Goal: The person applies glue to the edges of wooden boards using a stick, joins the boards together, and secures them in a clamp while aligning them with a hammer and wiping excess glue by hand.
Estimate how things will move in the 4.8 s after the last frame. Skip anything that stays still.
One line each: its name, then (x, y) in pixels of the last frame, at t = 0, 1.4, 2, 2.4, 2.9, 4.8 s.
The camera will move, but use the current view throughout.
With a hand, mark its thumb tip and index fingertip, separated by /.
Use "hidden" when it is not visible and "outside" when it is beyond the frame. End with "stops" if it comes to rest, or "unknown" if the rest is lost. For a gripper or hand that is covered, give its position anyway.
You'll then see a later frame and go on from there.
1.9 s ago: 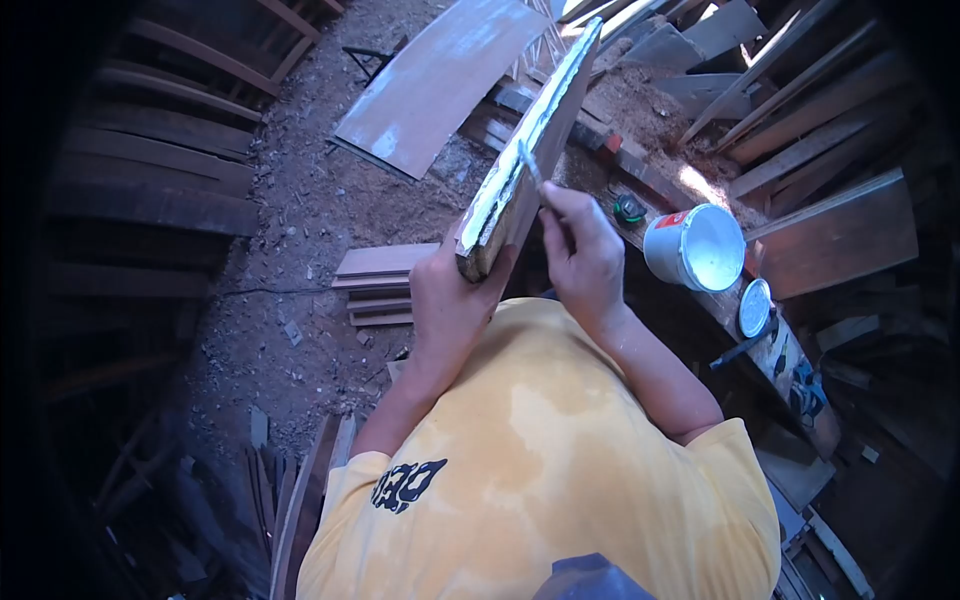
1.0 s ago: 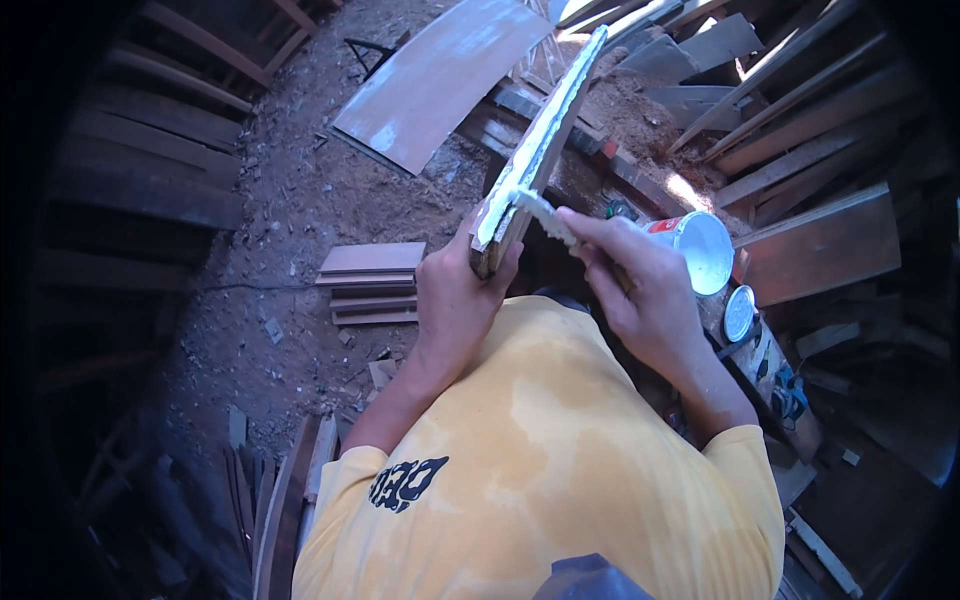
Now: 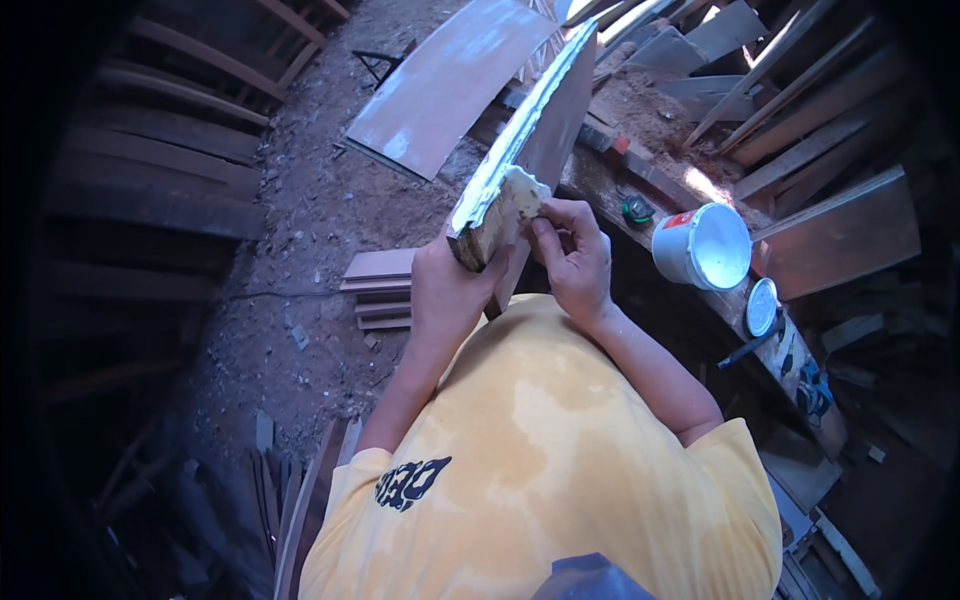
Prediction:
wooden board with glued edge: (537, 150) (596, 108) (640, 134) (765, 226) (504, 222) (516, 214)
glue spreading stick: (525, 202) (656, 234) (707, 247) (900, 466) (750, 129) outside
left hand: (502, 247)/(486, 227) (637, 191)/(607, 154) (600, 133)/(647, 148) (474, 103)/(477, 102) (348, 317)/(358, 287) (489, 328)/(468, 314)
right hand: (537, 223)/(540, 204) (563, 238)/(625, 209) (635, 230)/(685, 232) (845, 447)/(892, 400) (707, 185)/(739, 166) (511, 40)/(521, 29)

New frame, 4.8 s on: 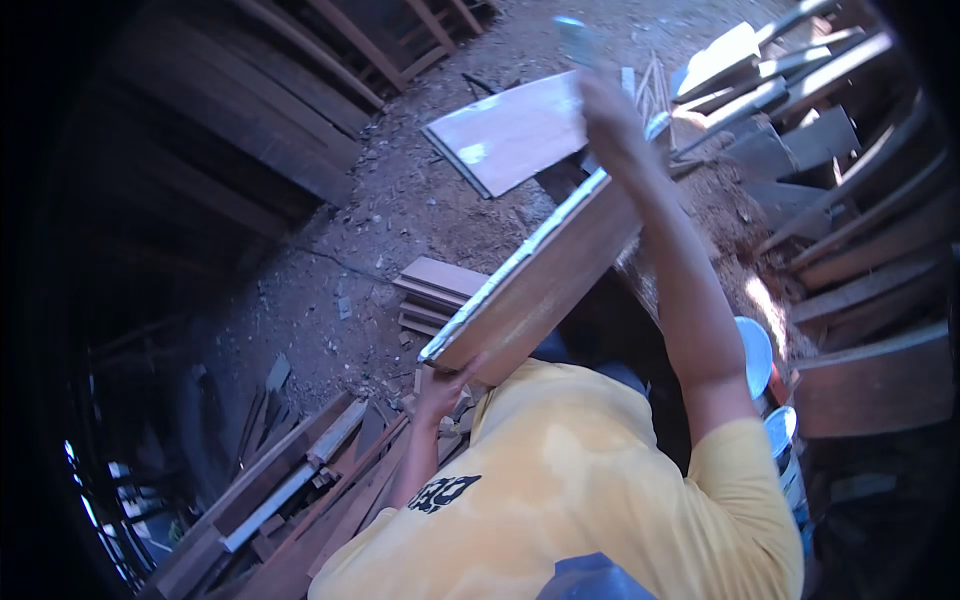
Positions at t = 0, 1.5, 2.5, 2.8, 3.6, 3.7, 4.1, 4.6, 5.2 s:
wooden board with glued edge: (543, 273) (499, 261) (505, 270) (527, 275) (538, 297) stops
glue spreading stick: (579, 48) (417, 191) (422, 170) (413, 159) (686, 200) (677, 190) (653, 175) (673, 166) (626, 207)
wide wooden board with white smears: (513, 130) (528, 145) (543, 138) stops
left hand: (481, 364)/(470, 346) (455, 352)/(456, 323) (454, 346)/(453, 316) (466, 353)/(466, 330) (449, 417)/(436, 390) (452, 420)/(438, 392) stops
right hand: (559, 111)/(579, 100) (433, 192)/(427, 183) (439, 187)/(434, 159) (422, 185)/(434, 149) (684, 222)/(685, 217) (675, 210)/(680, 206) (651, 192)/(660, 182) (688, 178)/(685, 169) (641, 239)/(637, 219)

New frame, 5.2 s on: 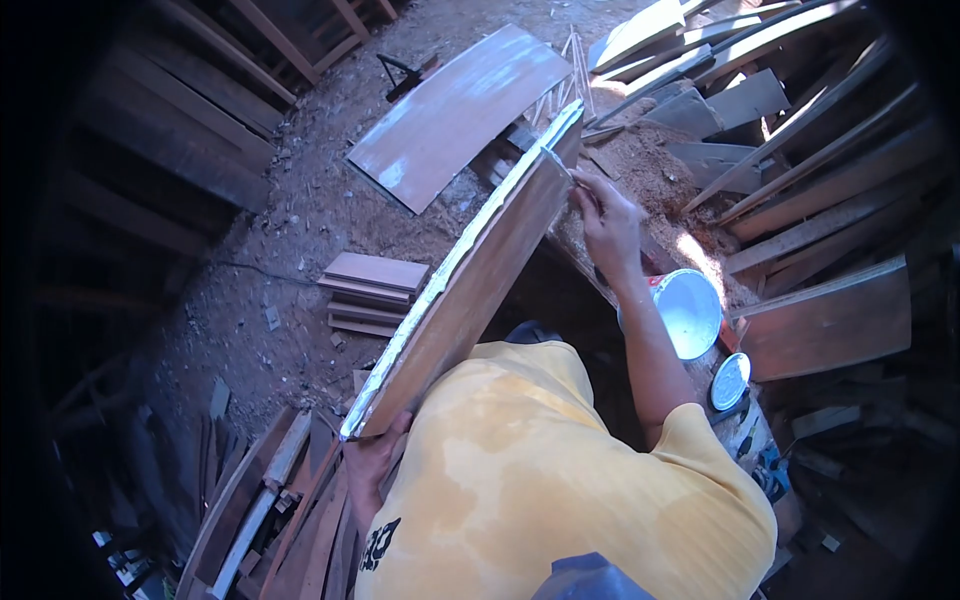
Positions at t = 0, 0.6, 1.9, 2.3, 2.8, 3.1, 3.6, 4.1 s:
glue spreading stick: (559, 165) (547, 183) (660, 308) (674, 251) (582, 145) (571, 168) (614, 145) (572, 176)
left hand: (403, 416)/(383, 394) (408, 415)/(386, 390) (382, 394)/(354, 362) (384, 384)/(367, 350) (386, 386)/(371, 355) (389, 387)/(378, 359) (400, 394)/(389, 366) (390, 387)/(380, 364)
right hand: (578, 196)/(572, 176) (581, 213)/(566, 188) (661, 316)/(657, 312) (686, 273)/(674, 259) (576, 168)/(587, 147) (579, 197)/(583, 173) (634, 158)/(630, 145) (594, 201)/(586, 178)

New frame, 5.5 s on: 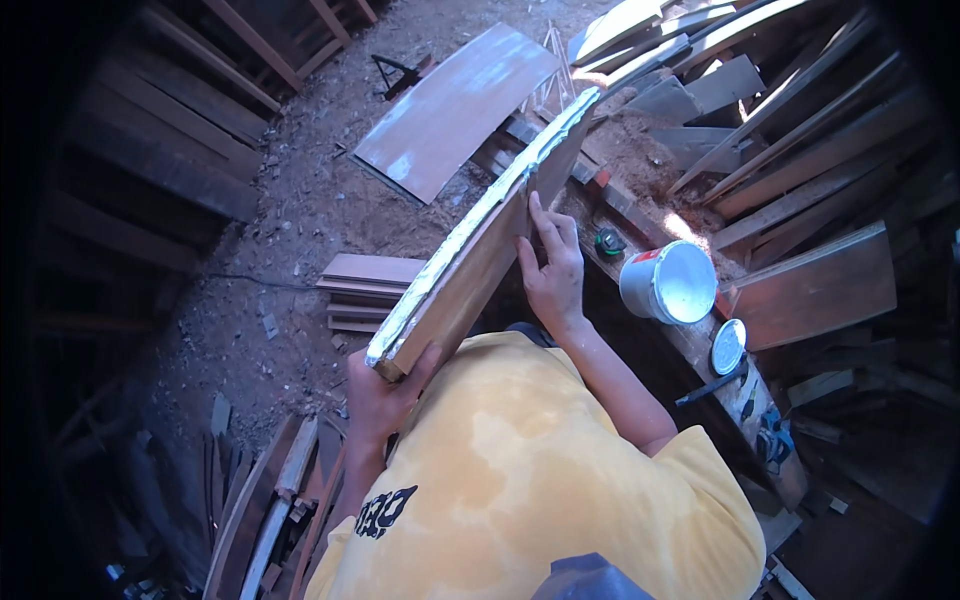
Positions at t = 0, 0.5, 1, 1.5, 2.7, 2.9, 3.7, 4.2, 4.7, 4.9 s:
wooden board with glued edge: (480, 247) (477, 249) (464, 245) (466, 243) (443, 257) (437, 257) (451, 253) (448, 260) (475, 263) (492, 260)
glue spreading stick: (533, 183) (566, 166) (500, 229) (509, 214) (491, 185) (470, 194) (482, 231) (477, 237) (498, 255) (615, 241)
left hand: (435, 350)/(420, 332) (439, 352)/(423, 321) (429, 343)/(417, 324) (425, 342)/(412, 322) (411, 330)/(401, 307) (412, 331)/(402, 308) (430, 343)/(414, 327) (429, 343)/(414, 326) (450, 351)/(430, 331) (451, 353)/(431, 333)
right hand: (528, 240)/(535, 196) (592, 192)/(581, 168) (522, 280)/(510, 236) (550, 253)/(538, 210) (500, 221)/(499, 196) (484, 241)/(479, 210) (530, 269)/(512, 242) (521, 285)/(500, 251) (563, 289)/(532, 263) (659, 284)/(646, 264)

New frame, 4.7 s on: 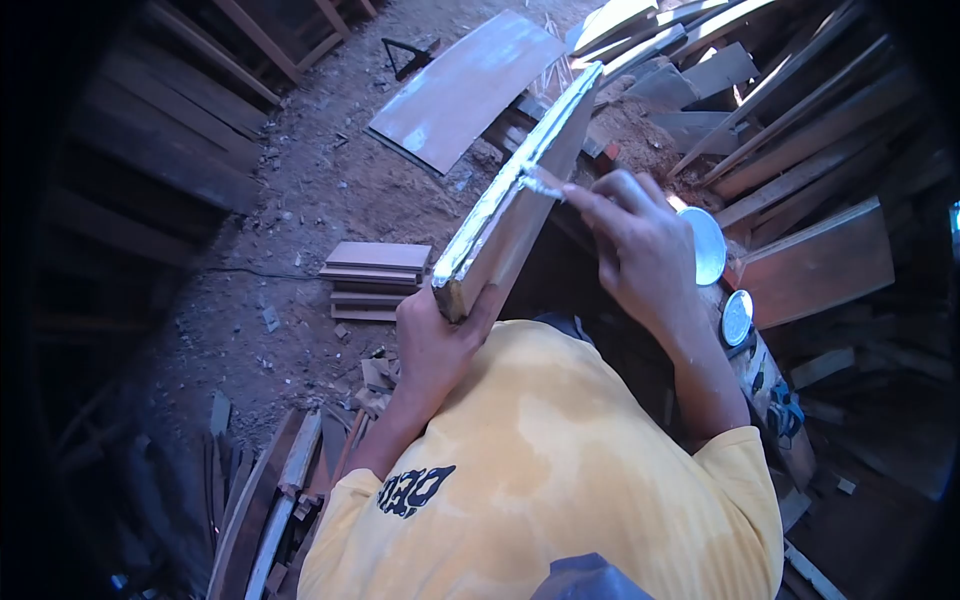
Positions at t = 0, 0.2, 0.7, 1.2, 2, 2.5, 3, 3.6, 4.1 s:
wooden board with glued edge: (516, 202) (532, 201) (560, 211) (552, 210) (530, 202) (521, 206) (510, 213) stops
glue spreading stick: (546, 186) (649, 180) (671, 242) (651, 181) (585, 172) (561, 208) (546, 214) (539, 205) (525, 220)
left hand: (492, 290)/(467, 274) (494, 292)/(468, 276) (513, 299)/(476, 276) (518, 298)/(494, 281) (510, 296)/(484, 279) (506, 295)/(480, 272) stops
right hand: (608, 219)/(580, 192) (691, 219)/(678, 201) (675, 245)/(669, 241) (673, 206)/(656, 190) (619, 215)/(606, 186) (605, 237)/(586, 212) (567, 267)/(555, 231) (550, 246)/(551, 221) (572, 262)/(556, 229)

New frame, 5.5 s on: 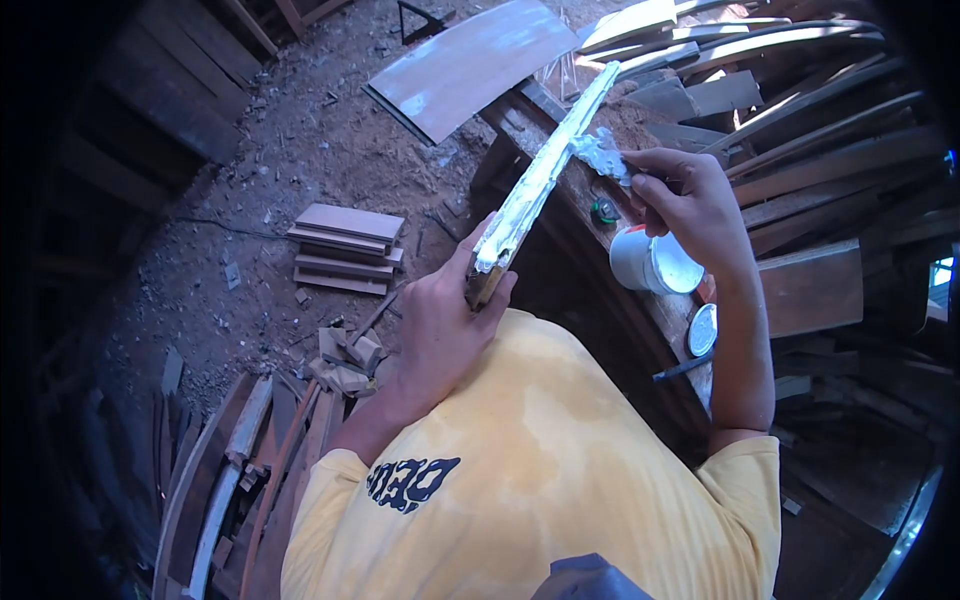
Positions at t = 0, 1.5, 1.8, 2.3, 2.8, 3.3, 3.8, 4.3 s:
wooden board with glued edge: (540, 183) (534, 169) (534, 164) (536, 167) (539, 169) (532, 167) (530, 173) (539, 179)
glue spreading stick: (606, 157) (597, 98) (617, 99) (587, 108) (600, 113) (573, 162) (589, 142) (594, 177)
left hand: (509, 281)/(489, 217) (492, 266)/(466, 247) (492, 260)/(468, 240) (493, 267)/(469, 239) (494, 266)/(467, 242) (492, 266)/(464, 243) (496, 258)/(469, 247) (505, 276)/(478, 252)
right hand: (640, 179)/(624, 165) (609, 123)/(610, 103) (643, 119)/(634, 100) (600, 148)/(599, 120) (627, 140)/(618, 119) (609, 192)/(596, 157) (607, 172)/(599, 157) (623, 204)/(610, 180)

